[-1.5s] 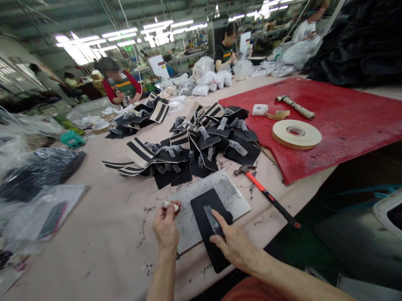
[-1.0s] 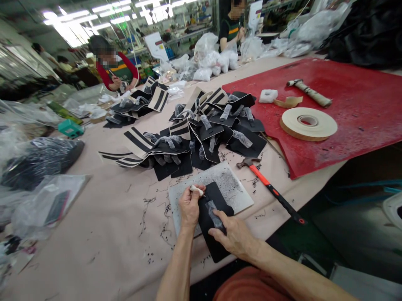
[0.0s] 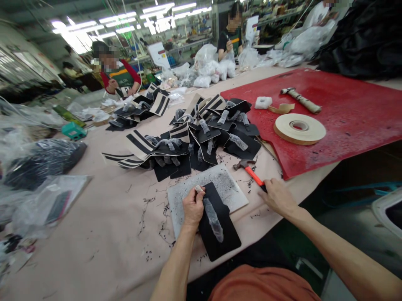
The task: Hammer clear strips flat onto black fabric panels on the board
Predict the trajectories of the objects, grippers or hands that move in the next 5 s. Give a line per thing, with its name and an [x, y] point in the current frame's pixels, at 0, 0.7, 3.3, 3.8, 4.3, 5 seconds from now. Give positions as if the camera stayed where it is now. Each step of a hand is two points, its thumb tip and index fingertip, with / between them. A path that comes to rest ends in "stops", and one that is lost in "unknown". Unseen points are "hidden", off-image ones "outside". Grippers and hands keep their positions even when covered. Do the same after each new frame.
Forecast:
red and black claw hammer: [263, 186] [235, 193] hidden hidden [262, 184] [262, 184]
small white-wrapped punch tool: [199, 190] [203, 193] [183, 196] [186, 196] [190, 197] [182, 197]
black fabric panel with clear strip: [215, 222] [215, 222] hidden [200, 182] hidden hidden
left hand: [202, 191]/[204, 188] [203, 193]/[206, 192] [188, 190]/[189, 192] unknown
right hand: [261, 190]/[264, 186] [233, 194]/[238, 196] unknown

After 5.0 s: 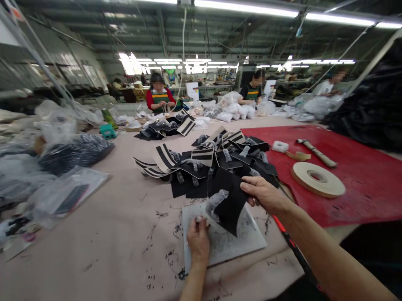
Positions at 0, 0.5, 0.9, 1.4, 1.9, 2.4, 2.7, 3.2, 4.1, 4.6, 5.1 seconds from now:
red and black claw hammer: [284, 233] [284, 233] [284, 233] [284, 233] [284, 233] [285, 231] [284, 225] [277, 202] [282, 223] stops
small white-wrapped punch tool: [199, 221] [220, 229] [217, 226] [218, 211] [220, 211] [227, 213] [226, 212] [226, 211] [227, 214] [225, 210] [198, 202]
black fabric panel with clear strip: [226, 201] [228, 248] [234, 250] [233, 249] [234, 249] [236, 251] [236, 251] [236, 251] [236, 251] [234, 252] [227, 226]
left hand: [204, 218]/[205, 220] [221, 228]/[220, 227] [220, 226]/[219, 225] [221, 209]/[219, 207] [222, 211]/[222, 210] [229, 215]/[230, 214] [227, 214]/[229, 212] [228, 214]/[230, 214] [229, 215]/[231, 216] [231, 213]/[230, 216] [205, 199]/[201, 199]
right hand: [236, 184]/[239, 193] [235, 206]/[234, 205] [232, 248]/[227, 229] [233, 249]/[230, 227] [232, 250]/[229, 227] [284, 235]/[284, 232] [277, 220]/[280, 228] [271, 210]/[272, 215] [275, 219]/[278, 227] [229, 241]/[223, 236] [243, 225]/[237, 216]

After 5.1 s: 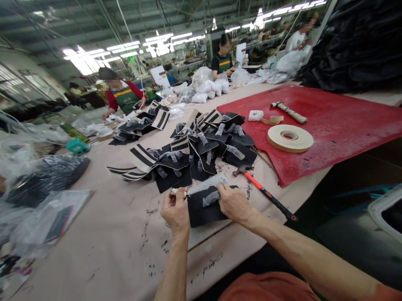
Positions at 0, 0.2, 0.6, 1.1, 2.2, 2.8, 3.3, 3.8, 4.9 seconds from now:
red and black claw hammer: [261, 189] [261, 189] [261, 189] [261, 189] [243, 188] [238, 195] [249, 190] [264, 193] [264, 193]
small white-wrapped punch tool: [176, 192] [186, 197] [200, 196] [202, 196] [208, 194] [208, 197] [208, 195] [208, 197] [191, 208]
black fabric panel with clear strip: [209, 205] [219, 215] [220, 222] [219, 223] [221, 225] [221, 225] [221, 225] [223, 226] hidden
left hand: [181, 188]/[180, 189] [192, 194]/[191, 195] [201, 194]/[201, 192] [204, 194]/[205, 193] [210, 196]/[213, 195] [210, 197]/[213, 197] [211, 198]/[213, 197] [211, 197]/[212, 195] [187, 206]/[188, 209]
right hand: [223, 200]/[218, 194] [223, 214]/[217, 200] [215, 225]/[216, 210] [212, 225]/[215, 210] [238, 191]/[242, 197] [233, 196]/[238, 200] [246, 193]/[250, 201] [224, 217]/[216, 209] [153, 216]/[151, 207]

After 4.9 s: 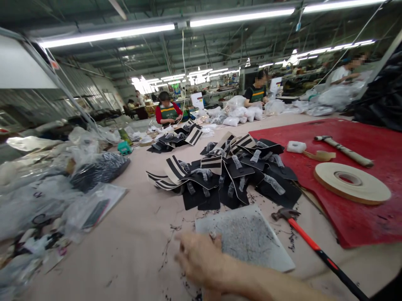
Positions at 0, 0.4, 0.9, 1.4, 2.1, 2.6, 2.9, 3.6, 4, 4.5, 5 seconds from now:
red and black claw hammer: [316, 248] [316, 248] [316, 248] [316, 248] [316, 248] [316, 248] [313, 246] [277, 229] [279, 222] [304, 238] [317, 250]
small white-wrapped punch tool: [220, 238] [213, 240] [213, 238] [212, 236] [230, 228] [235, 229] [238, 229] stops
black fabric panel with clear strip: hidden hidden [232, 170] [259, 266] [257, 275] [259, 273] [262, 280] stops
right hand: [184, 235]/[181, 223] [230, 163]/[233, 159] [229, 159]/[233, 159] [257, 252]/[252, 226] [252, 275]/[248, 254] [259, 275]/[253, 252] [309, 247]/[311, 245] [273, 230]/[275, 232] [277, 227]/[281, 232] [295, 235]/[300, 246] unknown

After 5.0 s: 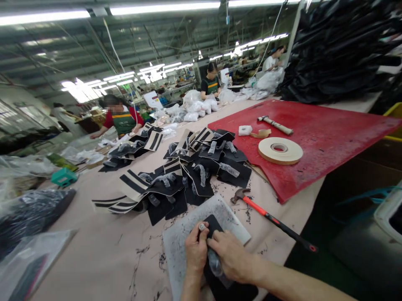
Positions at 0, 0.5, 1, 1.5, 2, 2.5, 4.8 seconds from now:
small white-wrapped punch tool: [202, 227] [198, 231] [164, 234] [193, 226] [197, 226] [202, 224] hidden
black fabric panel with clear strip: [223, 267] [225, 268] [218, 237] [218, 263] [218, 261] [221, 265] hidden
left hand: [205, 227]/[206, 223] [203, 224]/[200, 226] [171, 227]/[170, 227] [194, 224]/[196, 223] [200, 225]/[202, 225] [205, 226]/[206, 223] unknown

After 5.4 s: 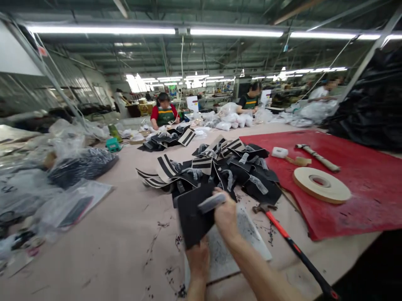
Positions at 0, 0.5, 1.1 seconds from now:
black fabric panel with clear strip: hidden [193, 197] [212, 199]
right hand: [217, 199]/[214, 193] [191, 191]/[195, 183] [233, 213]/[238, 220]

